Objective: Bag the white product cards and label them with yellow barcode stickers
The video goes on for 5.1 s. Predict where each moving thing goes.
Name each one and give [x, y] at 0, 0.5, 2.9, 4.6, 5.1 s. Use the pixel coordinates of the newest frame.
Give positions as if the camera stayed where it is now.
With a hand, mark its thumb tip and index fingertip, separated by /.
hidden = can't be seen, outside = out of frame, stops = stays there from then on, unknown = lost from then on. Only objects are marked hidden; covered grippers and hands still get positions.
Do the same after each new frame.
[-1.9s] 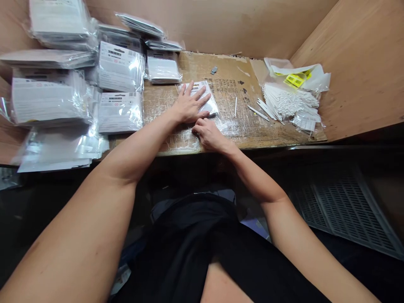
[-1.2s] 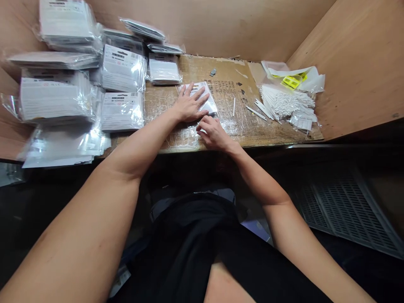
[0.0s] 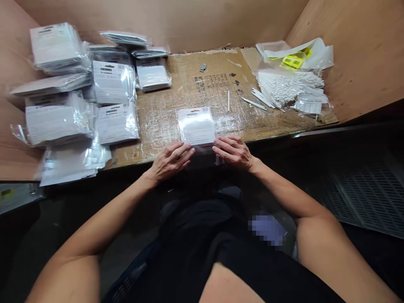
bagged pack of white cards: [196, 127] [194, 128] [188, 111] stops
roll of yellow barcode stickers: [295, 61] [295, 61] hidden outside [237, 73]
empty clear plastic bag: hidden hidden hidden [230, 62] [209, 52]
left hand: [186, 162]/[193, 152] [182, 131]/[182, 145] [168, 92]/[166, 96] [203, 32]/[194, 37] unknown
right hand: [221, 155]/[213, 151] [214, 131]/[214, 140] unknown

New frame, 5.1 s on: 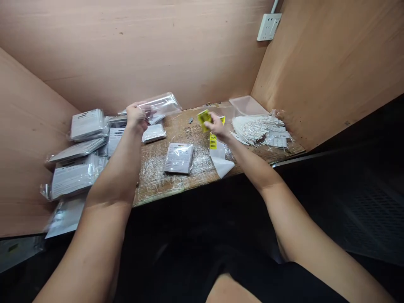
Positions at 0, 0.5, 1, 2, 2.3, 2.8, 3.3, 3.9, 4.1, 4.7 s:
roll of yellow barcode stickers: [211, 128] [190, 134] stops
empty clear plastic bag: [187, 122] [168, 120] [169, 127] [148, 144] [148, 144] [148, 144] [148, 144] [154, 139] [160, 108] [221, 117]
right hand: [204, 124]/[203, 117] [182, 112]/[186, 109] [188, 123]/[192, 126] [190, 164]/[187, 166] [187, 164]/[189, 154] [191, 156]/[198, 159] [183, 155]/[188, 160] [166, 134]/[172, 129] [177, 116]/[175, 117] [218, 114]/[221, 105]

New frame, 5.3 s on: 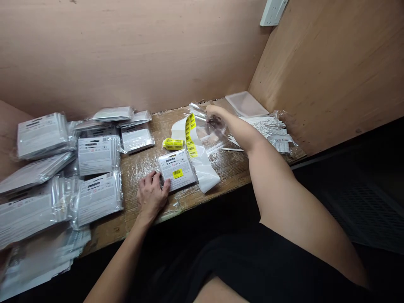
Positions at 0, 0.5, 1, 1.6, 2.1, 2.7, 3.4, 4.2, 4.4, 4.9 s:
bagged pack of white cards: [176, 170] [176, 171] [178, 170] [150, 175] [226, 131] [218, 135] stops
bagged pack of white cards: [98, 198] [98, 198] [98, 198] [98, 198] [99, 198] [133, 193] stops
roll of yellow barcode stickers: [184, 141] [184, 141] [184, 141] [184, 141] [184, 141] [179, 150] [185, 161] [178, 161] [175, 162] [174, 162]
empty clear plastic bag: [208, 125] [239, 93] [239, 108] stops
left hand: [167, 179]/[160, 174] [166, 178]/[161, 174] [168, 179]/[163, 174] [151, 186]/[139, 178] [123, 202]/[98, 197] [172, 203]/[162, 188] [192, 216]/[190, 195] [177, 207]/[187, 198] [177, 207]/[185, 193] [181, 215]/[185, 201]
right hand: [206, 126]/[208, 118] [244, 79]/[252, 67] [186, 144]/[197, 145] [157, 187]/[155, 160] [229, 132]/[231, 121] [200, 202]/[202, 203] [193, 207]/[192, 203] [191, 205]/[192, 207] [182, 206]/[183, 206] [137, 188]/[145, 173]

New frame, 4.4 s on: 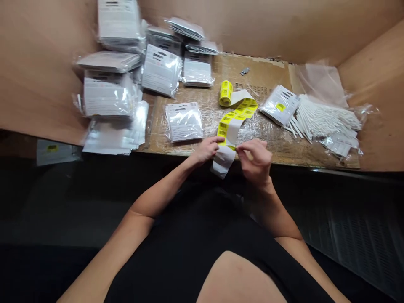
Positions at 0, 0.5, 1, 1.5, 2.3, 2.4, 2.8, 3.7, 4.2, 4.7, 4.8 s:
bagged pack of white cards: [184, 122] [184, 122] [204, 115] [271, 139] stops
bagged pack of white cards: [162, 71] [162, 71] [162, 71] [163, 66] [178, 112] [178, 112] [178, 112] [178, 112] [180, 111] [284, 78] [276, 98]
roll of yellow barcode stickers: [234, 108] [233, 109] [244, 109] [244, 109] [244, 115] [247, 116] [245, 114] [229, 109] [231, 116] stops
left hand: [220, 149]/[228, 143] [220, 157]/[228, 147] [200, 135]/[190, 116] [182, 85]/[161, 60] [236, 156]/[234, 142] [239, 155]/[238, 141] [230, 151]/[237, 137] [222, 146]/[224, 140] [175, 121]/[170, 116] [185, 114]/[182, 103] [139, 99]/[103, 83]
right hand: [235, 147]/[234, 148] [187, 117]/[197, 108] unknown

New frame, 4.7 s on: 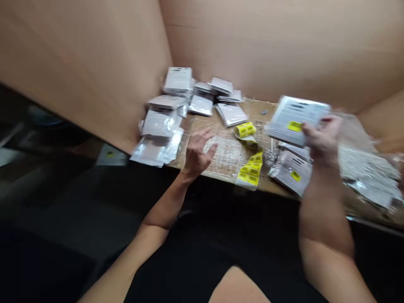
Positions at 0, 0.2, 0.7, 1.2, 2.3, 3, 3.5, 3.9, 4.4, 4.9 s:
bagged pack of white cards: [298, 120] [292, 135] [296, 134] stops
bagged pack of white cards: [160, 124] [159, 123] [187, 135] [211, 149] [211, 149] [211, 149] [211, 146] [213, 153] [217, 153] [217, 153]
bagged pack of white cards: hidden hidden [158, 128] [158, 128] [158, 128] [158, 128] [158, 128] [163, 123] [185, 148] [185, 148]
roll of yellow barcode stickers: [251, 149] [251, 149] [251, 149] [262, 146] [259, 144] [252, 141] [252, 148] [252, 148] [253, 150] [265, 145]
left hand: [214, 141]/[212, 133] [179, 127]/[160, 115] [195, 149]/[187, 130] [259, 186]/[260, 172] [245, 174]/[255, 169] [245, 182]/[251, 174] [191, 155]/[192, 153] [174, 131]/[160, 118] [233, 173]/[232, 166] [262, 184]/[261, 173]
right hand: [299, 122]/[317, 119] [296, 134]/[310, 131] [257, 169]/[269, 163] [271, 162]/[274, 164] [256, 175]/[254, 173] [210, 150]/[212, 154] [190, 161]/[191, 147] [205, 169]/[204, 152] [259, 182]/[269, 181] [263, 179]/[261, 175]

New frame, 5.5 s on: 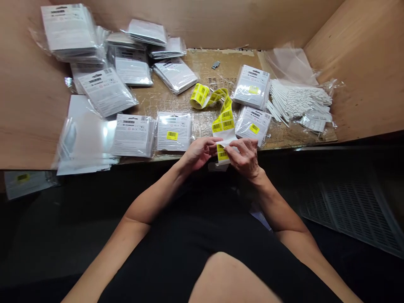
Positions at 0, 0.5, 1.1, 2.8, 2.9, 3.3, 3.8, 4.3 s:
roll of yellow barcode stickers: [218, 106] [217, 105] [212, 102] hidden [207, 102] [210, 103] [220, 115] [218, 123]
left hand: [215, 144]/[223, 142] [225, 156]/[222, 139] [217, 148]/[214, 137] unknown
right hand: [227, 151]/[224, 150] [132, 141]/[142, 142] [129, 128]/[141, 124] [186, 70]/[190, 67] [179, 70]/[183, 66] [190, 60]/[194, 54] [233, 149]/[244, 143] [235, 160]/[241, 148]

